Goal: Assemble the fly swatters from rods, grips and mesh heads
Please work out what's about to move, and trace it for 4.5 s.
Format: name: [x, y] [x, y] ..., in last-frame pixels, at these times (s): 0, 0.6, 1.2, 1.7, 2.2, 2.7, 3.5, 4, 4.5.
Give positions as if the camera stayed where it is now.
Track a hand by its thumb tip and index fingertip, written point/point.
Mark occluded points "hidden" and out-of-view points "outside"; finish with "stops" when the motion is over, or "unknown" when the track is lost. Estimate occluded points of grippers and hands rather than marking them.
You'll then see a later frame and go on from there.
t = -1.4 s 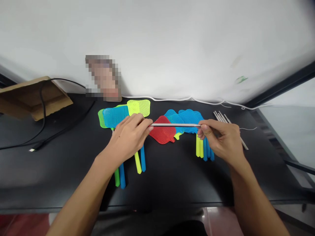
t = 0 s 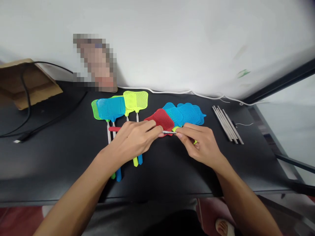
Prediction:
left hand: [160, 133]/[157, 133] [161, 135]/[163, 135] [162, 133]/[159, 131] stops
right hand: [179, 135]/[173, 136] [174, 138]/[171, 129] [201, 116]/[201, 121] [190, 124]/[198, 127] [193, 124]/[197, 129] [195, 122]/[198, 127] [197, 122]/[198, 126] [205, 124]/[205, 126] [207, 125]/[206, 127]

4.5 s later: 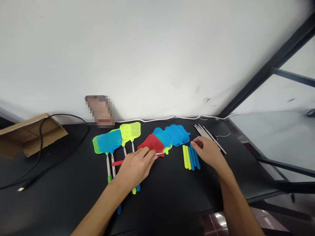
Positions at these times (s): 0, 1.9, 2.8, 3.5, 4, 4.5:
metal rod with red grip: [138, 159] [136, 156] [140, 157] [140, 162] [141, 170] [141, 173]
red mesh head: [152, 144] [161, 136] [174, 124] [173, 125] [172, 127] [171, 128]
left hand: [155, 157]/[153, 157] [147, 148]/[150, 144] [150, 153]/[153, 148] [152, 153]/[154, 155] [155, 156]/[160, 159] [154, 156]/[161, 159]
right hand: [192, 142]/[193, 145] [165, 133]/[168, 137] [178, 131]/[177, 135] [176, 133]/[175, 137] [176, 135]/[176, 142] [174, 135]/[175, 143]

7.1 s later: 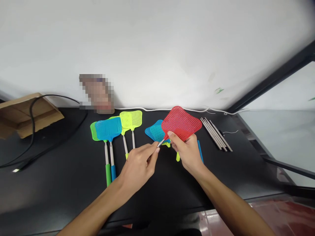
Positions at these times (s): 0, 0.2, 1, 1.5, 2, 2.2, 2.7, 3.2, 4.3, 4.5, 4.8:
metal rod with red grip: [144, 164] [142, 162] [140, 159] [124, 152] [121, 155] stops
red mesh head: [181, 124] [181, 124] [160, 109] [123, 110] [124, 117] stops
single metal rod: hidden hidden hidden hidden hidden hidden hidden [219, 134] [212, 128] [205, 125] [176, 135]
left hand: [157, 150]/[162, 146] [157, 150]/[159, 143] [151, 140]/[151, 141] [124, 133]/[121, 138] [124, 135]/[119, 140] [134, 134]/[123, 135] [133, 138]/[126, 140] [134, 135]/[127, 138] [137, 136]/[131, 137] [142, 135]/[136, 136] [156, 141]/[156, 137]
right hand: [170, 132]/[174, 144] [170, 132]/[172, 142] [166, 133]/[170, 144] [168, 134]/[172, 144] [176, 130]/[179, 140] [185, 125]/[186, 134] [205, 125]/[206, 130] [218, 129]/[218, 129] [214, 129]/[215, 130] [207, 126]/[206, 127] [173, 134]/[174, 136]

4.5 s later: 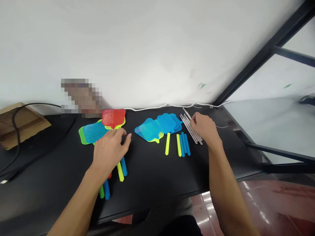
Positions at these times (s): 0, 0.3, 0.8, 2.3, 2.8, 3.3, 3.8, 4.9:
single metal rod: [190, 119] [161, 132] [142, 144] [136, 144] [137, 145] [141, 145] [139, 144] [130, 132]
blue grip: [188, 145] [188, 145] [188, 145] [188, 145] [188, 145] [188, 145] [171, 147] [182, 119]
bunch of metal rods: [191, 129] [191, 129] [191, 129] [182, 127] [176, 128] [176, 129] [176, 129] [181, 125]
left hand: [130, 135]/[125, 137] [142, 139]/[143, 135] [144, 137]/[145, 141] [141, 136]/[144, 137] [142, 136]/[145, 138] [143, 138]/[146, 140] [141, 137]/[143, 137] [129, 125]/[130, 124]
right hand: [193, 120]/[192, 121] [159, 130]/[160, 132] [140, 146]/[143, 147] [179, 128]/[180, 125] [173, 128]/[175, 125] [177, 146]/[180, 148] [174, 150]/[181, 153] [184, 121]/[183, 119]

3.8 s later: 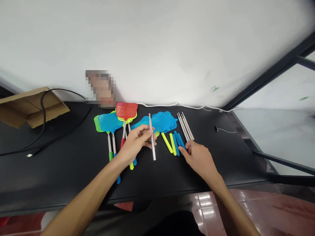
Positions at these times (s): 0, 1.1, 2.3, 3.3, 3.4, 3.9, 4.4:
single metal rod: [152, 136] [144, 124] [148, 127] [130, 115] [131, 115] [133, 115] [133, 116]
blue grip: [182, 142] [193, 119] [194, 124] [163, 131] stops
bunch of metal rods: [186, 128] [192, 124] [189, 125] stops
left hand: [154, 129]/[155, 130] [145, 118]/[144, 117] [149, 120]/[148, 119] [128, 110]/[124, 109] [128, 110]/[124, 110] [131, 112]/[127, 112] [131, 112]/[127, 112]
right hand: [182, 147]/[188, 151] [193, 121]/[193, 119] [191, 125]/[193, 129] [164, 138]/[162, 132] stops

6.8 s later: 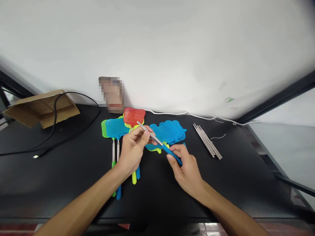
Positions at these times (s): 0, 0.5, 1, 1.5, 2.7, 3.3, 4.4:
single metal rod: [150, 134] [150, 127] [147, 122] [158, 130] [169, 140] [173, 141] [172, 141]
blue grip: [172, 154] [164, 154] [146, 152] [149, 157] hidden hidden hidden
blue mesh head: hidden [174, 131] [174, 131] [174, 130] [206, 112] stops
left hand: [152, 131]/[154, 133] [158, 136]/[162, 141] [152, 128]/[154, 133] [161, 136]/[162, 142] [170, 146]/[170, 152] stops
right hand: [169, 156]/[169, 152] [175, 149]/[174, 152] [184, 131]/[184, 127] [183, 133]/[186, 133] [201, 122]/[204, 127] [194, 127]/[195, 131] [196, 127]/[198, 129]

